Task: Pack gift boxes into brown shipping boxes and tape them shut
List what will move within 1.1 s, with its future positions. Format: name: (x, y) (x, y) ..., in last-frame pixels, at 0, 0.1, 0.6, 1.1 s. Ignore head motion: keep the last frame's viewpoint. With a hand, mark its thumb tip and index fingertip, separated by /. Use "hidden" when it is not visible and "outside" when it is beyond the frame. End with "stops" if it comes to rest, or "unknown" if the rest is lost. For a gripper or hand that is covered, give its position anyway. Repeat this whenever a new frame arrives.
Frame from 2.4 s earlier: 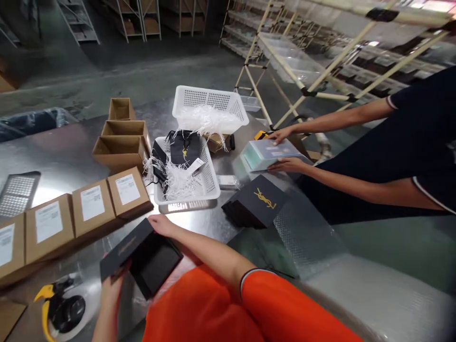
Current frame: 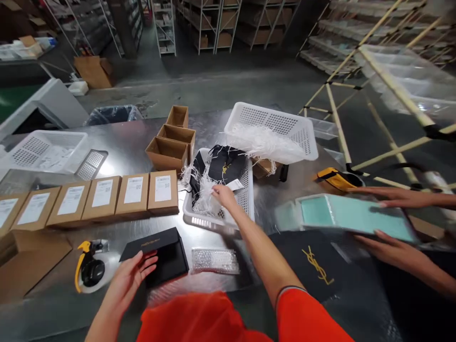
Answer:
bunch of white shredded paper: (213, 187) (214, 186) (226, 167) (243, 170)
left hand: (146, 250)/(151, 250) (145, 249)/(150, 248) (143, 246)/(149, 244) (142, 241)/(148, 239)

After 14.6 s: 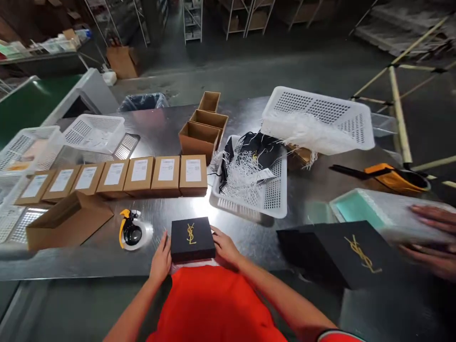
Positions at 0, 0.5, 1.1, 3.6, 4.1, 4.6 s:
black gift box with gold logo: (192, 238) (194, 236) (224, 221) hidden (390, 260) (390, 260)
open brown shipping box: (69, 221) (69, 221) hidden hidden (190, 241) (192, 241)
left hand: (174, 248)/(175, 239) (184, 236)/(178, 235) (222, 244)/(218, 230) unknown
right hand: (211, 240)/(205, 242) (206, 235)/(205, 231) (242, 236)/(252, 222) unknown

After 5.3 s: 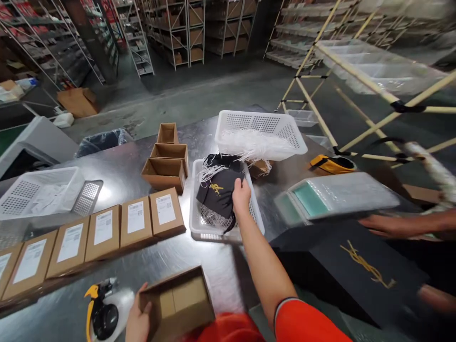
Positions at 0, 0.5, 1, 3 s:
open brown shipping box: (178, 306) (175, 318) (175, 318) (177, 313)
flat black paper bag with gold logo: (218, 191) (203, 217) (194, 250) (176, 301)
left hand: (146, 303)/(147, 287) (141, 289)/(126, 272) (151, 279)/(148, 258) (140, 317)/(147, 296)
right hand: (233, 181)/(230, 181) (224, 216)/(222, 212) (213, 279)/(209, 253) (182, 311)/(178, 305)

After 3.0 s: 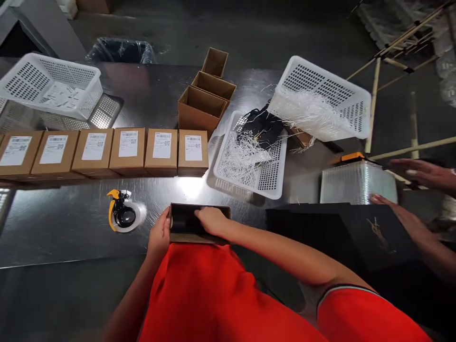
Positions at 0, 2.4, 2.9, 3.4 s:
black gift box with gold logo: (374, 242) (446, 288) (303, 216) (265, 224)
open brown shipping box: (200, 224) (207, 221) (196, 224) (208, 231)
flat black paper bag with gold logo: (189, 219) (205, 224) (202, 223) hidden
left hand: (167, 218)/(170, 208) (215, 240)/(213, 227) (204, 249)/(201, 225) (264, 220)/(241, 194)
right hand: (200, 225)/(195, 221) outside/(451, 291) (321, 220)/(299, 218) (293, 224)/(278, 195)

